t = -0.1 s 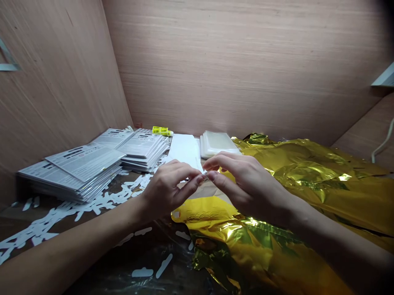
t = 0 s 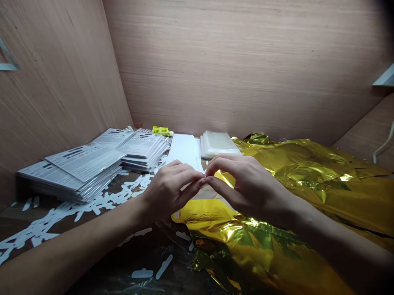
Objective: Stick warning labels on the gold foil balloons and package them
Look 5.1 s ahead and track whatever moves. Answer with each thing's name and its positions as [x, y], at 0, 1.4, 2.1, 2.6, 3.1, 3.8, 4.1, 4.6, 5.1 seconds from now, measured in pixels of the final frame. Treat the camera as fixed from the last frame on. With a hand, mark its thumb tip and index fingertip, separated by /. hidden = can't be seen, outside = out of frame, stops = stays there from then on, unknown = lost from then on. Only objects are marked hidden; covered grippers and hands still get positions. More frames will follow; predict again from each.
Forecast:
gold foil balloon: [277, 250] [277, 250] [277, 250] [277, 250] [275, 258] [292, 260] [313, 250] hidden hidden
translucent label backing sheet: [206, 186] [196, 165] [197, 164] [198, 164] [196, 164] [193, 164] [194, 164] [187, 157] [187, 158]
small warning label sticker: [204, 177] [193, 213] [194, 210] [195, 209] hidden hidden hidden hidden hidden
left hand: [204, 183]/[206, 183] [171, 143]/[170, 160] [171, 142]/[173, 159] [172, 144]/[173, 160] [169, 143]/[173, 157] [168, 142]/[172, 155] [168, 142]/[172, 157] [159, 137]/[162, 153] [161, 139]/[164, 154]
right hand: [208, 179]/[209, 181] [195, 219]/[194, 217] [197, 216]/[194, 213] [203, 211]/[194, 211] [200, 196]/[199, 201] [226, 252]/[217, 225] [266, 213]/[262, 220] unknown

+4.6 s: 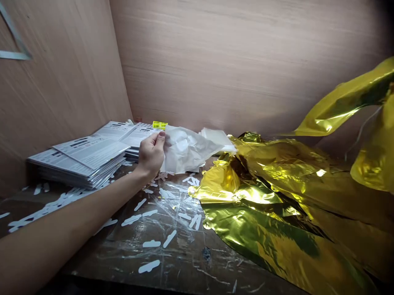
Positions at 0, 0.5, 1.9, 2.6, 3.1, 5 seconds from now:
gold foil balloon: [277, 234] [277, 234] [264, 214] [337, 246] [337, 246] hidden
translucent label backing sheet: [188, 150] [188, 151] [179, 129] [211, 200] hidden hidden
left hand: [164, 131]/[165, 146] [165, 132]/[167, 146] [162, 117]/[160, 121] [215, 217]/[213, 176] unknown

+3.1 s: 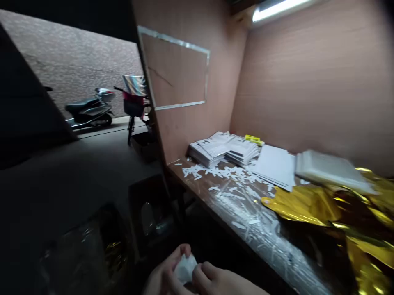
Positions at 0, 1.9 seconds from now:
right hand: [190, 286]/[173, 274] [151, 265]/[146, 272]

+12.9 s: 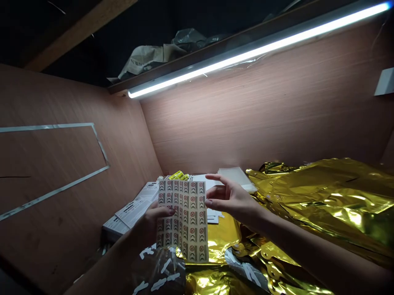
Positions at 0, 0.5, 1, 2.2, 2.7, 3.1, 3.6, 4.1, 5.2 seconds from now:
full sheet of warning labels: [182, 220] [203, 208] [220, 227] [213, 234] [217, 237] [219, 238] [218, 239] [226, 246] [222, 241]
small warning label sticker: hidden hidden [205, 202] [206, 215] [208, 216] [209, 217] [211, 219] [211, 226] [212, 207]
left hand: [173, 211]/[181, 205] [179, 204]/[161, 176] [211, 217]/[202, 193] [205, 219]/[207, 213] [205, 221]/[209, 216] [208, 220]/[209, 220] [209, 222]/[209, 227] [213, 230]/[208, 235] [203, 211]/[196, 224]
right hand: [206, 201]/[205, 178] [215, 198]/[214, 184] [217, 208]/[209, 197] [211, 215]/[210, 220] [213, 218]/[211, 221] [215, 221]/[212, 224] [215, 221]/[213, 224] [213, 220]/[208, 219] [216, 202]/[216, 206]

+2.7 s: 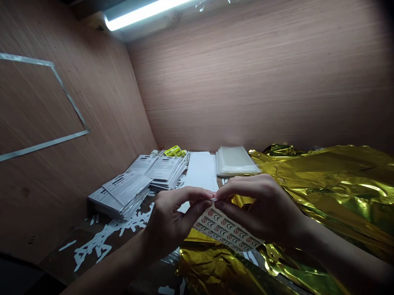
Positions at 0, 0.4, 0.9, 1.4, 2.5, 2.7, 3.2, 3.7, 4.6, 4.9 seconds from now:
full sheet of warning labels: [224, 226] [226, 227] [224, 227] [232, 235] [224, 227] [199, 191] [192, 182] [193, 183] stops
small warning label sticker: [213, 200] [214, 201] [216, 203] [214, 210] [219, 189] [215, 186] [190, 227] [182, 231] [181, 235] [181, 235]
left hand: [208, 205]/[214, 200] [211, 204]/[214, 204] [213, 207]/[212, 212] [218, 215]/[210, 220] [204, 192]/[194, 204] [186, 166]/[180, 179] [174, 162]/[173, 174] [176, 164]/[176, 175] stops
right hand: [220, 203]/[217, 207] [222, 206]/[218, 210] [221, 205]/[218, 209] [219, 205]/[212, 203] [224, 184]/[223, 189] [220, 184]/[220, 190] [188, 229]/[191, 216] [182, 233]/[185, 235] [186, 236]/[184, 239] [187, 237]/[184, 242]

